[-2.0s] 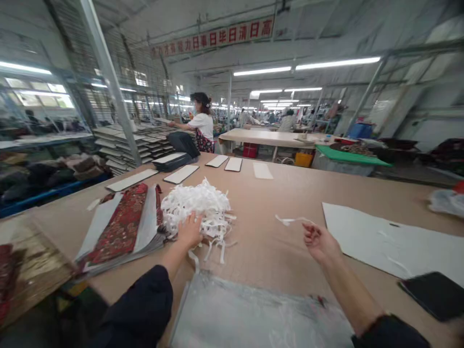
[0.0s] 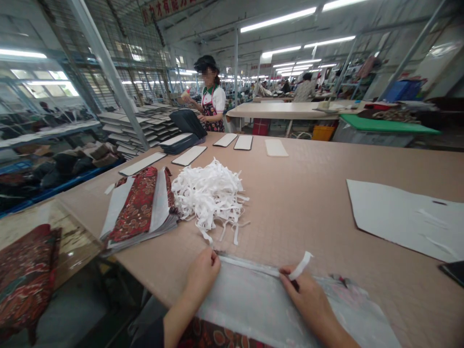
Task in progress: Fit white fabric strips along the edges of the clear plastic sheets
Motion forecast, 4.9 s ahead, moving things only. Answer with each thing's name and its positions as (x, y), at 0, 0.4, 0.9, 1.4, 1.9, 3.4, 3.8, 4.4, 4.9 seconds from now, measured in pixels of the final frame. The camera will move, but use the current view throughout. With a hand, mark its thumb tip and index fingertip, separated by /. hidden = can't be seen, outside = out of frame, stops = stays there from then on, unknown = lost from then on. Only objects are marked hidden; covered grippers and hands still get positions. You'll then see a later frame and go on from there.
translucent sheet with red patterned fabric: (257, 309) (257, 309) (257, 309) (257, 309) (257, 309) (257, 309) (257, 309) (257, 309) (280, 303)
left hand: (214, 259)/(216, 263) (217, 264)/(222, 262) (221, 273)/(238, 261) (241, 278)/(256, 266) (269, 287)/(277, 274) (297, 293)/(306, 279) (305, 295)/(314, 281) (231, 271)/(246, 263) (341, 288)/(343, 279)
right hand: (282, 276)/(281, 274) (284, 275)/(281, 274) (286, 275)/(282, 277) (284, 274)/(280, 275) (289, 276)/(283, 274) (368, 297)/(358, 290) (370, 295)/(360, 289) (377, 314)/(355, 300) (385, 312)/(379, 312)

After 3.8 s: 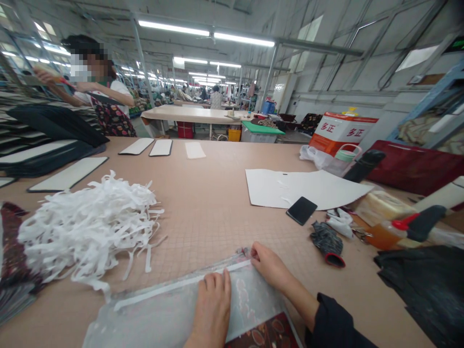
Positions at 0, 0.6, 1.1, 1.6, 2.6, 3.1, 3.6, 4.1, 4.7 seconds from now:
left hand: (219, 292)/(226, 273) (135, 323)/(161, 297) (240, 268)/(242, 259) (248, 262)/(247, 264) (246, 268)/(252, 258) (247, 267)/(251, 258) (244, 266)/(248, 260) (235, 272)/(237, 272) (192, 283)/(197, 287)
right hand: (258, 260)/(253, 259) (262, 272)/(251, 271) (265, 268)/(263, 271) (257, 259)/(254, 253) (255, 254)/(254, 256) (252, 251)/(251, 252) (254, 256)/(248, 256) (250, 272)/(245, 270) (238, 273)/(233, 275)

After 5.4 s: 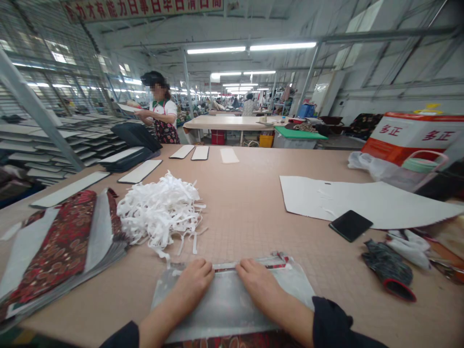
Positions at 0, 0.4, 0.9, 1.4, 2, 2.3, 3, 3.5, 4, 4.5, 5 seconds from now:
white fabric strip: (225, 267) (223, 267) (237, 269) (229, 271) (234, 270) (230, 270) (232, 270) (232, 269) hidden hidden hidden
translucent sheet with red patterned fabric: (231, 307) (226, 309) (220, 313) (217, 315) (221, 312) (219, 312) (220, 314) (215, 314) stops
left hand: (211, 279)/(214, 277) (197, 281)/(200, 279) (182, 286)/(190, 276) (171, 295)/(180, 285) (171, 290)/(180, 278) (167, 291)/(179, 277) (165, 296)/(177, 280) (164, 297)/(177, 279) (166, 296)/(177, 280) (167, 296)/(178, 276) (169, 294)/(178, 277)
right hand: (247, 273)/(240, 273) (250, 275)/(245, 279) (215, 277)/(212, 282) (189, 278)/(186, 283) (188, 284)/(183, 285) (244, 283)/(232, 280) (194, 272)/(191, 279) (177, 271)/(175, 274) (175, 270)/(175, 271) stops

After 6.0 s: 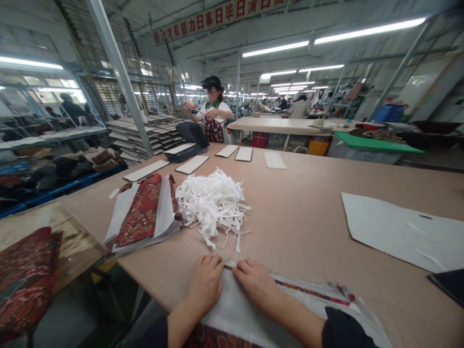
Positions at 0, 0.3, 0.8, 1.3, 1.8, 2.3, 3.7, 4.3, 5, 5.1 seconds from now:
translucent sheet with red patterned fabric: (265, 319) (267, 315) (282, 329) outside hidden hidden hidden hidden hidden hidden
white fabric strip: hidden hidden hidden hidden hidden hidden hidden (287, 288) (274, 280) (275, 280)
translucent sheet with red patterned fabric: hidden hidden (322, 319) (322, 319) (304, 328) (276, 310) (277, 317) stops
left hand: (217, 279)/(227, 266) (216, 275)/(226, 265) (253, 293)/(255, 296) (268, 331)/(272, 333) (261, 286)/(265, 283) (219, 259)/(226, 258) (223, 226)/(225, 210) (275, 300)/(277, 298) (221, 264)/(222, 265) (220, 263)/(222, 263)
right hand: (240, 276)/(237, 277) (280, 289)/(275, 290) (315, 323)/(306, 319) (303, 294)/(296, 292) (329, 311)/(316, 297) (278, 264)/(274, 262) unknown

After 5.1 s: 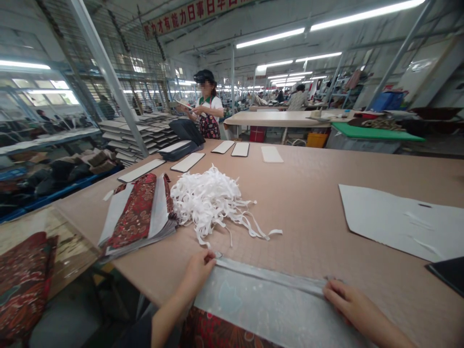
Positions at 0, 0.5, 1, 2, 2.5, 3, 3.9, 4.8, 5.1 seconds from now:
translucent sheet with red patterned fabric: (265, 313) (265, 313) (265, 313) (265, 313) (265, 313) (265, 313) (265, 313) (278, 308) (274, 306)
left hand: (214, 262)/(216, 261) (216, 262)/(216, 259) (217, 265)/(222, 263) (236, 277)/(254, 268) (272, 285)/(284, 277) (279, 286)/(289, 280) (263, 287)/(271, 277) (345, 289)/(342, 279) (344, 287)/(341, 285)
right hand: (322, 291)/(331, 304) (324, 287)/(332, 301) (324, 285)/(333, 298) (329, 285)/(331, 295) (327, 284)/(327, 290) (359, 292)/(358, 300) (337, 313)/(315, 295) (373, 304)/(373, 304) (365, 294)/(359, 279)

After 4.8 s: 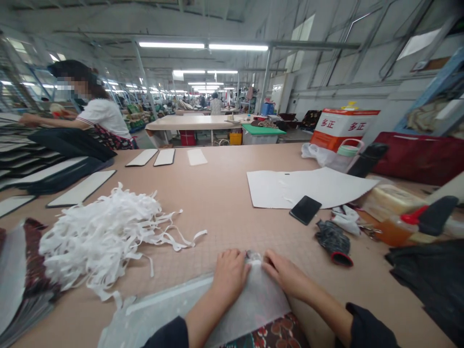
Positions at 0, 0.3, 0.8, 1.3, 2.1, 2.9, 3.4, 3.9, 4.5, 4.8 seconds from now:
white fabric strip: (197, 285) (196, 286) (196, 285) (195, 286) (195, 284) (192, 286) (192, 286) (193, 291) stops
translucent sheet with red patterned fabric: (210, 319) (206, 320) (205, 320) (205, 321) (206, 319) (208, 321) (209, 323) (199, 332) stops
left hand: (248, 266)/(247, 258) (249, 264)/(248, 263) (251, 270)/(255, 262) (250, 269)/(255, 261) (248, 268)/(253, 264) (213, 289)/(216, 284) (141, 320)/(148, 315) (125, 338)/(135, 327) (117, 341)/(129, 329) (111, 344)/(125, 330)
right hand: (265, 266)/(265, 266) (261, 261)/(257, 251) (260, 259)/(258, 261) (258, 256)/(258, 258) (258, 253)/(253, 254) (255, 278)/(243, 269) (259, 276)/(247, 277) (139, 319)/(135, 325) (132, 334)/(131, 331) (138, 313)/(136, 319)

